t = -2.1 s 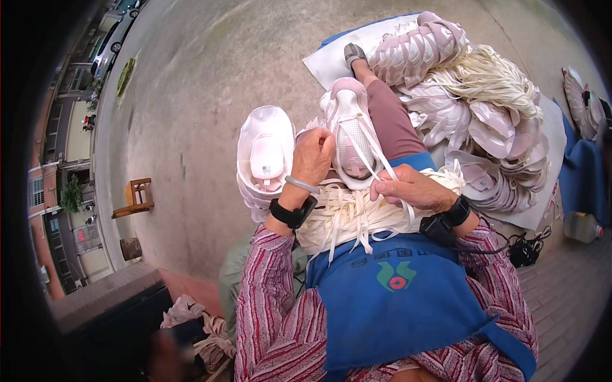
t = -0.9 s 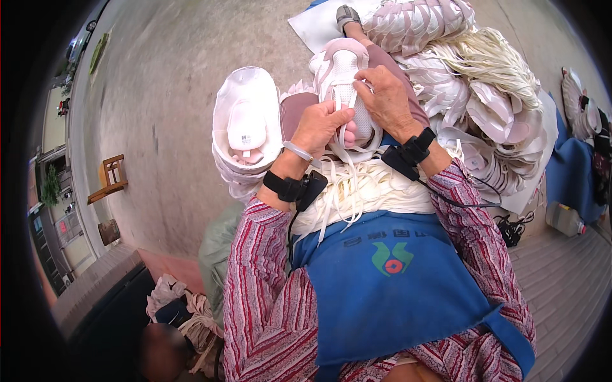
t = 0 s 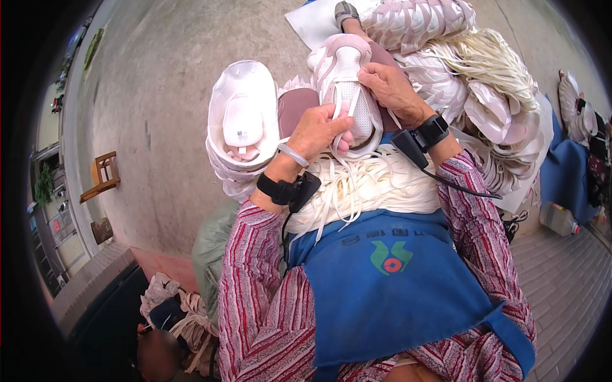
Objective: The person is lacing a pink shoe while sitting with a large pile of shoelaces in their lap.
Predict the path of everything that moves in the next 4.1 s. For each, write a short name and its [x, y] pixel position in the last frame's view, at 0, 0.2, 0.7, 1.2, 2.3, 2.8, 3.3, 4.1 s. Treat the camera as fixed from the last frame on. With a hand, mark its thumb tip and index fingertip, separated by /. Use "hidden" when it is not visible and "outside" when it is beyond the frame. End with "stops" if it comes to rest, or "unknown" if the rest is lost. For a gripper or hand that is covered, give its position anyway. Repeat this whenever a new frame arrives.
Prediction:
pink and white shoe upper: [347, 93] [346, 94] [345, 93] [358, 99] [349, 97] [349, 98] [344, 103] [345, 127]
white shoelace: [346, 107] [337, 113] [323, 87] [301, 100] [273, 60] [250, 59] [188, 78] [361, 35]
left hand: [352, 120]/[349, 125] [338, 130]/[336, 133] [301, 86]/[312, 101] [232, 45]/[241, 49] [162, 48]/[212, 75] [117, 64]/[179, 80] [55, 158]/[96, 167] [264, 92]/[276, 114]
right hand: [360, 76]/[361, 79] [361, 74]/[364, 75] [357, 104]/[363, 88] [417, 88]/[408, 90] [374, 124]/[365, 123] [359, 83]/[361, 63] [326, 86]/[327, 85] [492, 5]/outside

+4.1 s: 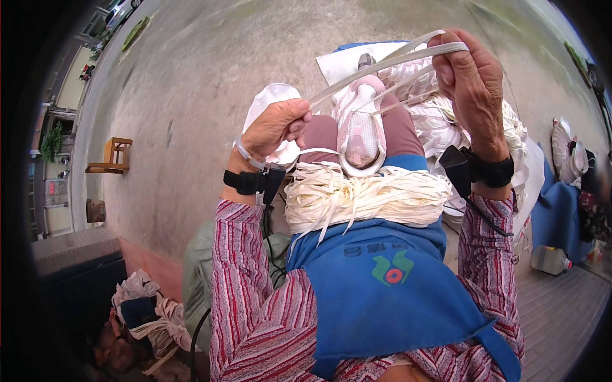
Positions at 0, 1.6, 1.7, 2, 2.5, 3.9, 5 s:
pink and white shoe upper: [361, 126] [392, 128] [385, 125] [360, 124] stops
white shoelace: [378, 67] [353, 107] [341, 106] [308, 116] [345, 116] [366, 111] [359, 112]
left hand: [305, 99]/[309, 119] [110, 90]/[126, 78] [86, 115]/[96, 104] [107, 148]/[117, 131] [318, 101]/[327, 96] [355, 113]/[352, 111] [350, 142]/[346, 142]
right hand: [449, 43]/[429, 41] [539, 89]/[517, 87] [510, 85]/[490, 86] [384, 103]/[385, 103] [374, 119]/[378, 116] [370, 122]/[381, 114] [369, 123]/[375, 111]

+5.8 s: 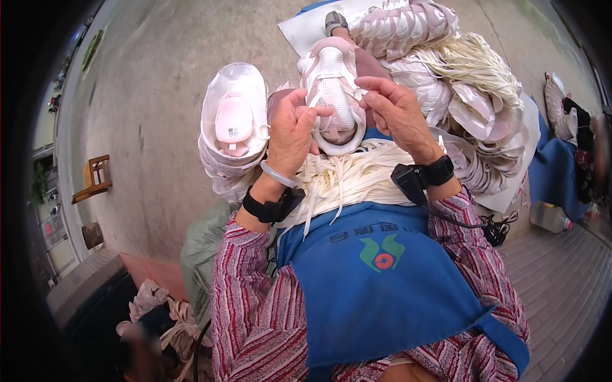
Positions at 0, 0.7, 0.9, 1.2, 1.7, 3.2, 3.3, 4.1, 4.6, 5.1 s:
pink and white shoe upper: [334, 95] [333, 84] [333, 84] [333, 84] [333, 84] [327, 76] stops
white shoelace: [333, 86] [346, 103] [343, 105] [343, 109] [346, 114] [457, 143] [471, 171] [338, 95] [398, 130] [455, 142]
left hand: [312, 108]/[316, 104] [337, 123]/[341, 125] [341, 132]/[341, 132] [332, 130]/[340, 130] [330, 135]/[339, 133] [349, 75]/[363, 78] [346, 91]/[356, 94] [343, 104]/[349, 111] [339, 99]/[344, 105] [347, 89]/[354, 94]
right hand: [368, 101]/[359, 93] [340, 137]/[344, 127] [340, 132]/[340, 119] [352, 118]/[341, 117] [355, 118]/[338, 109] unknown

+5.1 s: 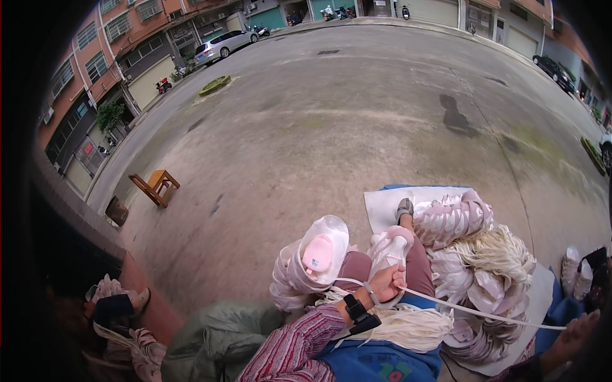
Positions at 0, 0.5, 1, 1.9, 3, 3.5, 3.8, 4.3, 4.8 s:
white shoelace: [459, 308] [391, 268] [394, 267] [394, 267] [395, 270] [394, 269] [392, 263] stops
left hand: [400, 265]/[403, 270] [391, 279]/[391, 286] [396, 286]/[394, 290] [387, 274]/[386, 284] [399, 286]/[396, 299] [389, 292]/[387, 304] [385, 269]/[390, 277] [278, 232]/[280, 236] [196, 239]/[203, 234]
right hand: [585, 318]/[590, 308] [404, 302]/[407, 293] [403, 286]/[407, 278] [399, 295]/[405, 284] [404, 288]/[405, 282] [393, 278]/[393, 285] [380, 279]/[375, 286] [444, 271]/[443, 283] [470, 275]/[466, 282]

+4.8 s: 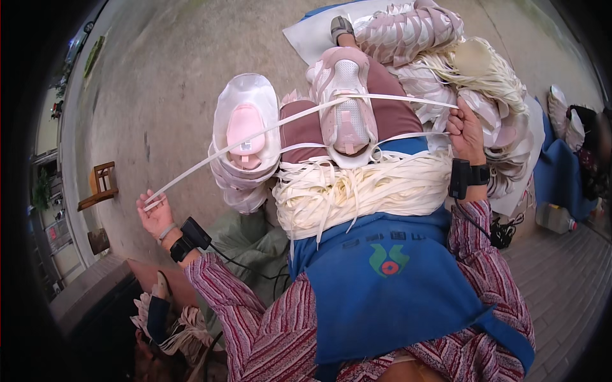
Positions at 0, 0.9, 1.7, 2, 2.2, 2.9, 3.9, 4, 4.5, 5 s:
left hand: [137, 210]/[138, 199] [317, 118]/[321, 120] [315, 112]/[314, 112] [314, 110]/[313, 111] [317, 109]/[315, 109] [316, 107]/[314, 109] [320, 98]/[316, 101] [322, 98]/[317, 99] [325, 97]/[322, 97] [329, 98]/[324, 97]
right hand: [459, 98]/[456, 108] [390, 145]/[391, 141] [391, 133]/[393, 132] [414, 123]/[414, 119] [399, 136]/[393, 126] [383, 115]/[385, 114] [375, 99]/[375, 100] [374, 99]/[374, 99] [369, 100]/[369, 103] [365, 114]/[376, 97]

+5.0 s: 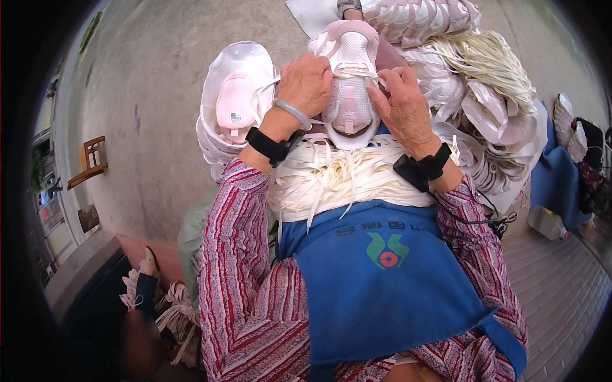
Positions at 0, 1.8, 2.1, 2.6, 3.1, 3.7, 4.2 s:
pink and white shoe upper: [350, 83] [345, 68] [345, 64] [343, 78] [355, 87] [359, 83] [351, 82]
white shoelace: [352, 74] [335, 72] [333, 70] [333, 84] [378, 119] [406, 122] [382, 118]
left hand: [331, 72]/[325, 71] [337, 94]/[324, 71] [330, 91]/[330, 74] [325, 86]/[329, 105] [405, 164]/[396, 178] [402, 176]/[393, 177] [338, 75]/[336, 72]
right hand: [369, 92]/[383, 76] [342, 86]/[344, 77] [337, 81]/[340, 79] [343, 140]/[349, 152] [444, 130]/[428, 158] [416, 146]/[408, 157] [393, 148]/[385, 162]

